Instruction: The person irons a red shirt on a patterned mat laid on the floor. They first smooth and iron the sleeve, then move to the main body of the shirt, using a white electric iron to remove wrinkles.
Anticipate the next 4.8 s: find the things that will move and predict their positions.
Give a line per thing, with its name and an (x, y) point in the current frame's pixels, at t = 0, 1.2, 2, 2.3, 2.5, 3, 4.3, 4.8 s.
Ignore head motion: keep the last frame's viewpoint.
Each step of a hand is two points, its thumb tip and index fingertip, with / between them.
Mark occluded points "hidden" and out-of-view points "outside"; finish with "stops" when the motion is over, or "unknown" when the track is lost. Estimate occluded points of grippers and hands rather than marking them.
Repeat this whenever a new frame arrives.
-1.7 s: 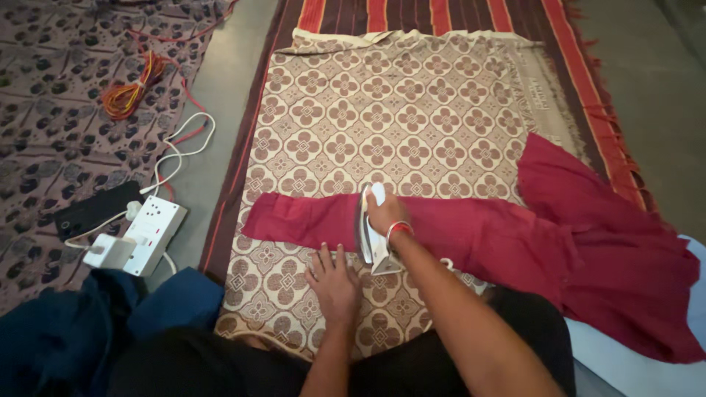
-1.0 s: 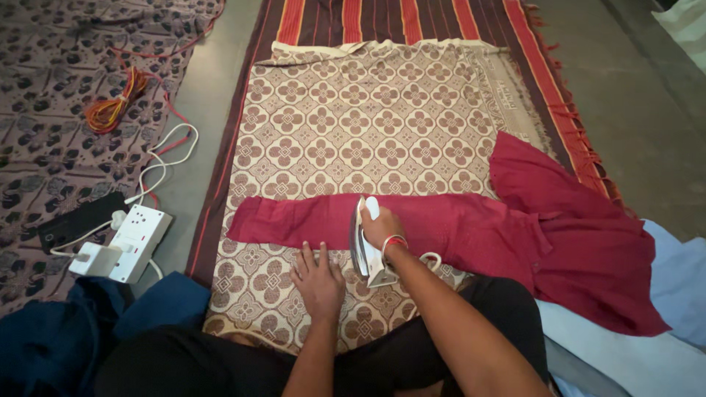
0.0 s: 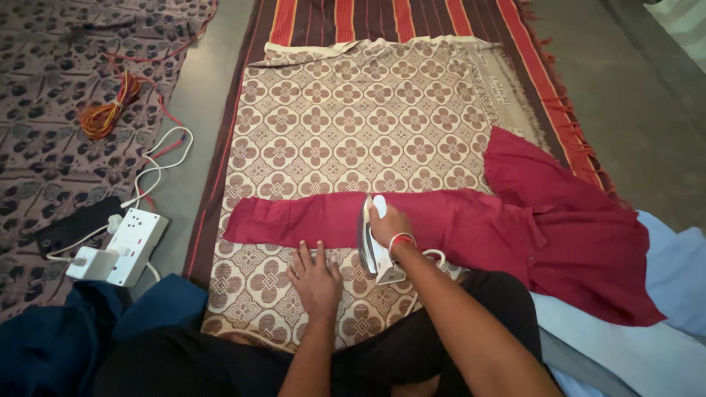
white electric iron: (376, 241) (381, 240) (382, 247) (380, 236) (378, 228) (375, 244) (375, 243) (369, 222)
left hand: (333, 260)/(318, 242) (312, 238)/(287, 221) (284, 240)/(251, 213) (298, 240)/(280, 216) (298, 236)/(284, 218) (349, 253)/(346, 229) (354, 251)/(342, 235) (354, 249)/(345, 236)
right hand: (371, 206)/(381, 214) (374, 204)/(382, 198) (373, 211)/(381, 206) (373, 200)/(379, 197) (370, 193)/(380, 184) (367, 209)/(377, 201) (367, 207)/(376, 200) (364, 187)/(375, 180)

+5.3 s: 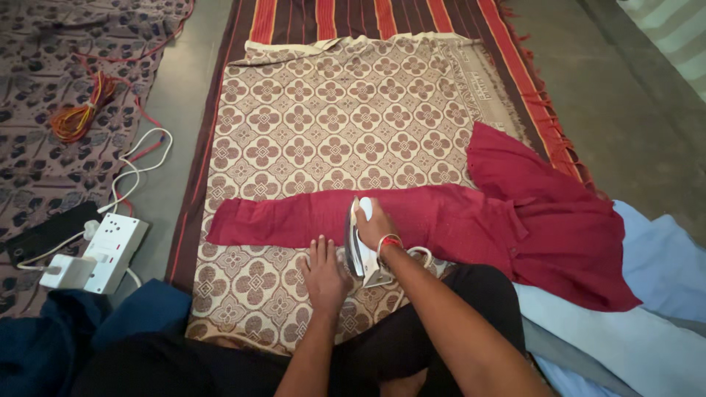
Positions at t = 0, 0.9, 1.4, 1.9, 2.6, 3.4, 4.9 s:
white electric iron: (363, 244) (360, 235) (364, 239) (366, 229) (373, 222) (378, 231) (382, 219)
left hand: (339, 262)/(329, 241) (335, 256)/(320, 238) (338, 257)/(317, 238) (338, 255)/(316, 237) (338, 253)/(316, 237) (338, 257)/(316, 238) (322, 248)/(322, 246)
right hand: (357, 207)/(369, 198) (354, 201)/(367, 192) (357, 204)/(366, 196) (365, 193)/(368, 184) (374, 183)/(380, 173) (382, 195)/(386, 183) (388, 181)/(394, 171)

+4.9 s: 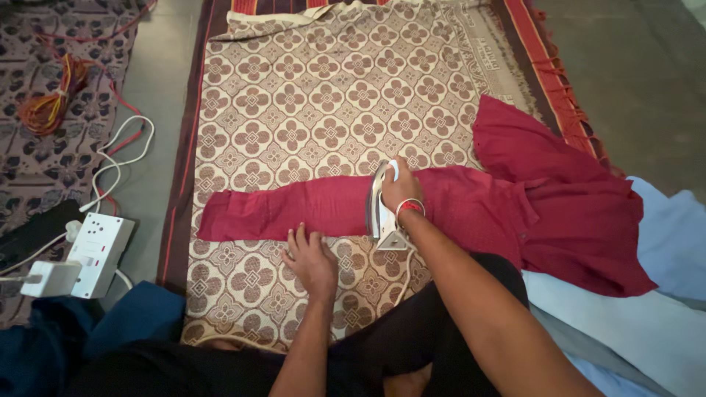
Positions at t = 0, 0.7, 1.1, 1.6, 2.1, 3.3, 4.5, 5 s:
white electric iron: (384, 207) (390, 213) (389, 209) (398, 213) (403, 213) (410, 213) (384, 211) (374, 222)
right hand: (389, 166)/(395, 155) (392, 177)/(397, 162) (392, 171)/(398, 159) (409, 172)/(419, 163) (417, 176)/(427, 169) (429, 175)/(438, 171) (386, 171)/(390, 163) (373, 183)/(374, 177)

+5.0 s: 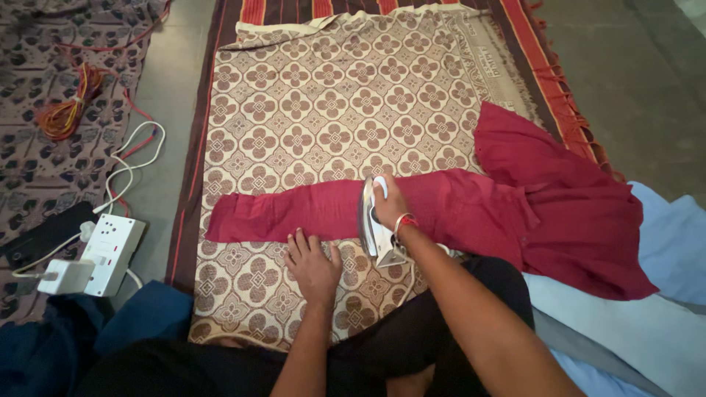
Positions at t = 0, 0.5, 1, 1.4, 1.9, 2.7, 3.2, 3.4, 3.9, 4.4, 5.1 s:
white electric iron: (377, 223) (369, 214) (362, 227) (355, 214) (351, 226) (345, 217) (343, 217) (340, 213) (340, 233) (339, 229) (336, 223)
left hand: (331, 244)/(315, 239) (331, 243)/(314, 239) (331, 243)/(314, 239) (333, 243)/(315, 237) (331, 244)/(317, 240) (327, 242)/(317, 240) (324, 244)/(317, 240) (322, 247)/(314, 237) (229, 229)/(209, 246) (230, 214)/(219, 212) (229, 212)/(226, 209)
right hand: (377, 184)/(378, 179) (366, 175)/(369, 168) (360, 189)/(361, 182) (351, 176)/(356, 167) (344, 184)/(346, 177) (339, 179)/(345, 170) (335, 177)/(338, 168) (332, 173)/(335, 164) (331, 192)/(334, 181) (331, 189)/(335, 181) (329, 184)/(332, 176)

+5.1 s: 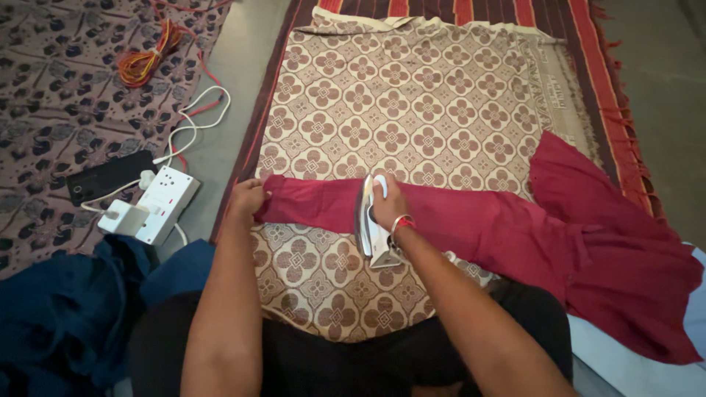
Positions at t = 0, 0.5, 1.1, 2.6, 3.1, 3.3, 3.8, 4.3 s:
white electric iron: (375, 223) (370, 225) (364, 220) (340, 226) (319, 220) (327, 226) (389, 238) (425, 229)
red shirt: (535, 239) (527, 238) (529, 235) (520, 239) (524, 235) (529, 238) (530, 241) (531, 232)
left hand: (271, 191)/(269, 188) (270, 183)/(264, 176) (275, 196)/(254, 205) (257, 198)/(258, 203) (269, 196)/(264, 204) (267, 199)/(259, 213) (265, 200)/(257, 210) (262, 198)/(258, 207)
right hand: (377, 184)/(380, 176) (370, 184)/(374, 176) (364, 178)/(368, 170) (320, 212)/(314, 198) (299, 206)/(294, 190) (310, 208)/(307, 191) (385, 204)/(393, 194) (432, 189)/(451, 180)

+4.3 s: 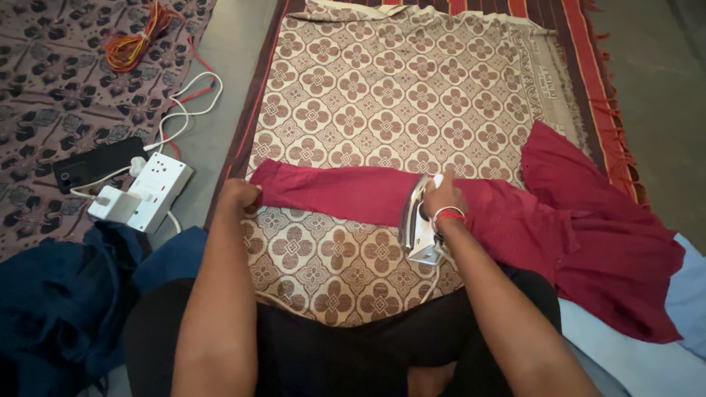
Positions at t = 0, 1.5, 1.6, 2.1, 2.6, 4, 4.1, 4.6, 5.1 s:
white electric iron: (421, 221) (438, 234) (435, 240) (439, 235) (423, 248) (417, 260) (414, 260) (372, 271) (365, 285)
left hand: (258, 189)/(255, 198) (268, 197)/(262, 203) (269, 199)/(262, 205) (266, 192)/(263, 198) (264, 169)/(253, 171) (253, 167)/(245, 168) (258, 172)/(246, 172) (269, 175)/(248, 165) (297, 172)/(312, 156)
right hand: (429, 181)/(448, 173) (463, 193)/(473, 194) (459, 202)/(467, 202) (464, 195)/(472, 193) (439, 208)/(445, 203) (439, 217)/(445, 214) (432, 218)/(437, 215) (375, 232)/(378, 224) (465, 182)/(461, 175)

